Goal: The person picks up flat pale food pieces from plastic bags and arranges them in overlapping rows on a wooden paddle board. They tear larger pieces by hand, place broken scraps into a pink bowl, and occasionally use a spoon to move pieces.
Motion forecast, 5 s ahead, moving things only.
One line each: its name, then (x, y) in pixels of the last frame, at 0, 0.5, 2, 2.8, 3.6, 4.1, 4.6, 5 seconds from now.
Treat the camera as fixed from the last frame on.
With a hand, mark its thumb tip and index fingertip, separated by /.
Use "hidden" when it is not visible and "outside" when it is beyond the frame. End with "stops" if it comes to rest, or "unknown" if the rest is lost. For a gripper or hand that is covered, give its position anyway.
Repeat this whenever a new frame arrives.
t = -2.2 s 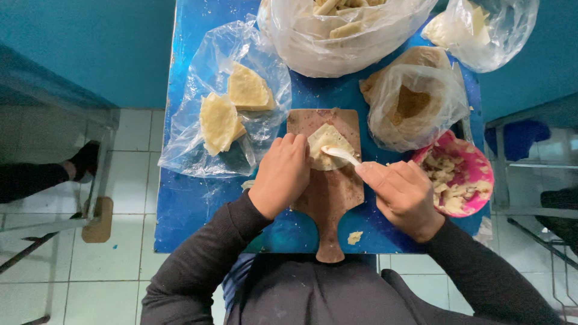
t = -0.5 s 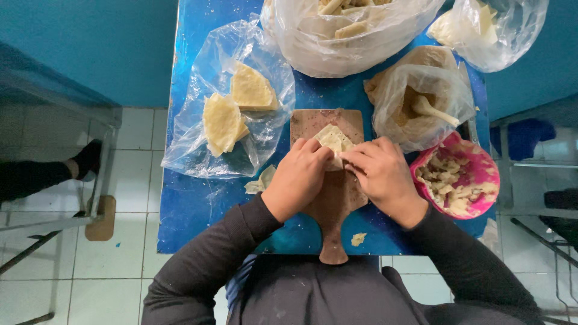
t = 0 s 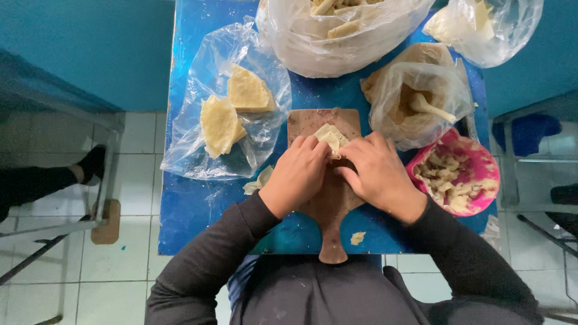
pale pastry wrapper: (331, 141) (331, 137) (327, 135) (331, 133) (331, 127) (340, 144) (341, 151) (358, 167)
pink plastic bowl: (455, 173) (455, 173) (455, 173) (455, 173) (455, 173) (455, 173) (455, 173) (439, 172)
left hand: (324, 161)/(325, 155) (319, 151)/(323, 141) (320, 151)/(323, 148) (322, 150)/(324, 142) (320, 140)/(321, 118) (342, 156)/(345, 111) (342, 162)/(346, 114) (357, 175)/(358, 124)
right hand: (344, 165)/(341, 156) (336, 152)/(341, 146) (339, 149)/(335, 144) (337, 146)/(334, 144) (347, 134)/(341, 119) (362, 147)/(363, 137) (446, 145)/(443, 140) (445, 162)/(431, 154)

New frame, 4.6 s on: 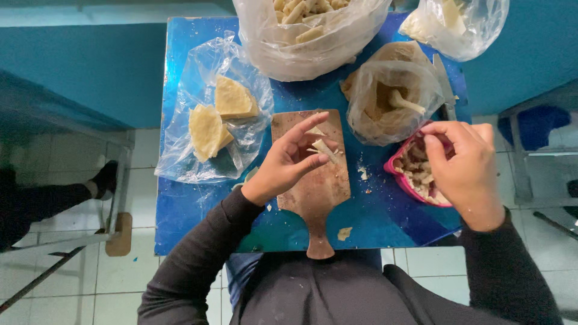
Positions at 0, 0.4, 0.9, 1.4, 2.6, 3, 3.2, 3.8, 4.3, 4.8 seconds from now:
white plastic spoon: (406, 103) (406, 103) (406, 103) (406, 103) (403, 94) (409, 96) (418, 94) (327, 138) (404, 98) (390, 105)
pale pastry wrapper: (325, 150) (343, 164) (348, 167) (348, 169) hidden hidden hidden hidden hidden hidden
pale pastry wrapper: (314, 132) (314, 132) (314, 132) (314, 132) (314, 132) (314, 143) stops
left hand: (326, 161)/(328, 114) (342, 172)/(342, 124) (342, 173)/(343, 128) (343, 175)/(343, 129) (292, 6)/(289, 6) (297, 148)/(292, 140) (299, 150)/(290, 142) (305, 149)/(300, 140) (307, 145)/(308, 130) (313, 146)/(314, 129)
right hand: (429, 139)/(426, 134) (435, 157)/(422, 149) (443, 160)/(415, 156) (399, 182)/(356, 171) (408, 93)/(413, 90) (439, 85)/(432, 88) (453, 87)/(445, 91) (354, 148)/(346, 138) (422, 119)/(417, 114) (338, 146)/(341, 143)

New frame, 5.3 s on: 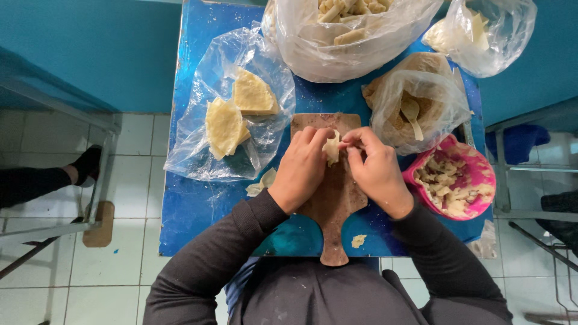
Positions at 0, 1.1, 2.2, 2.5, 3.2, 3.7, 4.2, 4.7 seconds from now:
pale pastry wrapper: (331, 147) (330, 137) (329, 133) (329, 134) (325, 119) (321, 116) hidden hidden
left hand: (322, 155)/(332, 136) (319, 143)/(322, 141) (318, 136)/(321, 132) (319, 138)/(321, 134) (307, 122)/(313, 103) (327, 121)/(320, 81) (339, 41)/(331, 29) (271, 199)/(273, 190)
right hand: (349, 145)/(348, 139) (339, 143)/(335, 139) (336, 132)/(335, 131) (336, 136)/(334, 133) (335, 128)/(331, 115) (342, 127)/(345, 114) (337, 144)/(327, 136) (322, 183)/(324, 179)

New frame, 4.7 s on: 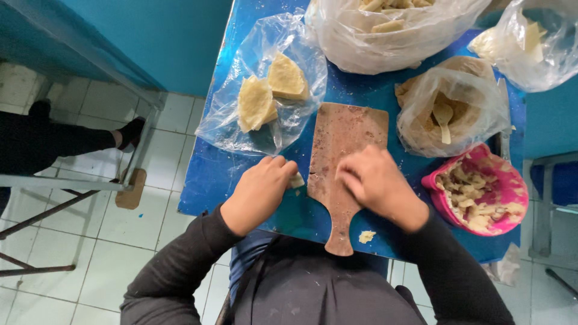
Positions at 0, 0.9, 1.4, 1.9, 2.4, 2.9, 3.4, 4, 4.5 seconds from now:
small stack of pastry wrappers: hidden (297, 82) (353, 121) (347, 132) (337, 138) (332, 141) (313, 123) (333, 145) (317, 129)
pale pastry wrapper: hidden hidden hidden hidden hidden hidden (343, 134) (351, 122) (351, 122)
left hand: (288, 184)/(291, 176) (291, 74)/(288, 74) (330, 132)/(339, 119) (323, 120)/(349, 121) (326, 133)/(340, 131) (322, 130)/(338, 133) (302, 123)/(312, 118) (325, 137)/(337, 137) (303, 123)/(316, 121)
right hand: (340, 177)/(343, 174) (332, 187)/(332, 183) (379, 119)/(355, 118) (354, 134)/(365, 108) (354, 131)/(359, 123) (351, 138)/(350, 130) (355, 127)/(359, 125) (349, 139)/(353, 128) (348, 153)/(348, 152)

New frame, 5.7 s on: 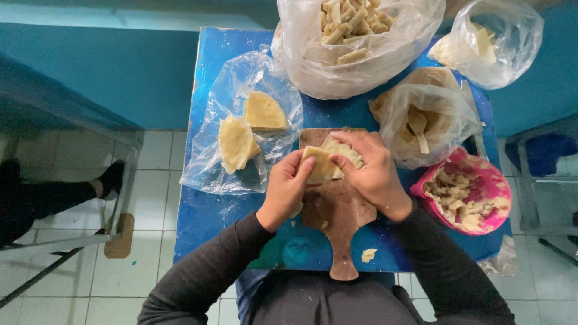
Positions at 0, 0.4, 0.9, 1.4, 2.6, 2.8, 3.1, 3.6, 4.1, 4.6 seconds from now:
small stack of pastry wrappers: (319, 164) (311, 162) (315, 160) (327, 173) (309, 155) (319, 166) (326, 175) (301, 150) (314, 163) hidden
pale pastry wrapper: hidden hidden hidden hidden hidden hidden hidden (332, 209) (335, 184) (340, 188)
left hand: (311, 160)/(319, 153) (300, 153)/(309, 148) (302, 158)/(313, 147) (316, 166)/(325, 156) (295, 153)/(305, 146) (310, 161)/(317, 154) (317, 165)/(323, 161) (289, 149)/(297, 141) (313, 166)/(315, 154) (334, 192)/(334, 170)
right hand: (336, 155)/(338, 140) (341, 163)/(343, 158) (340, 160)/(344, 149) (339, 163)/(337, 154) (338, 168)/(342, 158) (336, 165)/(343, 145) (338, 165)/(341, 159) (336, 195)/(334, 190) (342, 175)/(350, 161) (347, 190)/(349, 170)

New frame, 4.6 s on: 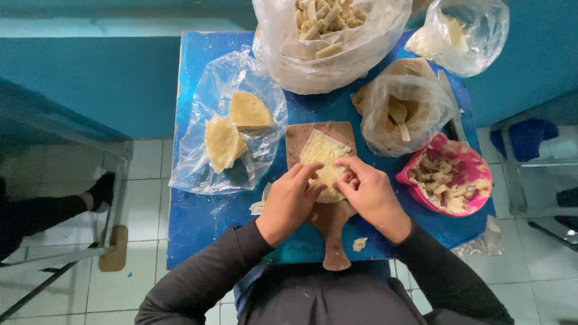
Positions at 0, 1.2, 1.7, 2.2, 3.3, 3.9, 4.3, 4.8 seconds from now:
pale pastry wrapper: (329, 181) (318, 176) stops
pale pastry wrapper: hidden (316, 143) (331, 196) (322, 191) hidden (326, 190) hidden hidden
pale pastry wrapper: hidden hidden hidden (260, 113) (331, 184) (333, 216) (323, 199) (328, 199)
pink plastic bowl: (446, 176) (446, 176) (446, 176) (446, 176) (446, 176) (446, 176) (446, 176) (431, 177)
left hand: (324, 186)/(322, 164) (315, 141)/(300, 128) (323, 204)/(310, 207) (251, 110)/(253, 110) (326, 197)/(321, 184) (326, 217)/(314, 206) (317, 206)/(309, 188) (336, 222)/(334, 202)
right hand: (337, 183)/(338, 164) (331, 189)/(334, 159) (336, 185)/(336, 181) (330, 186)/(339, 165) (340, 203)/(342, 192) (342, 214)/(344, 205) (334, 196)/(338, 180) (442, 170)/(425, 160)

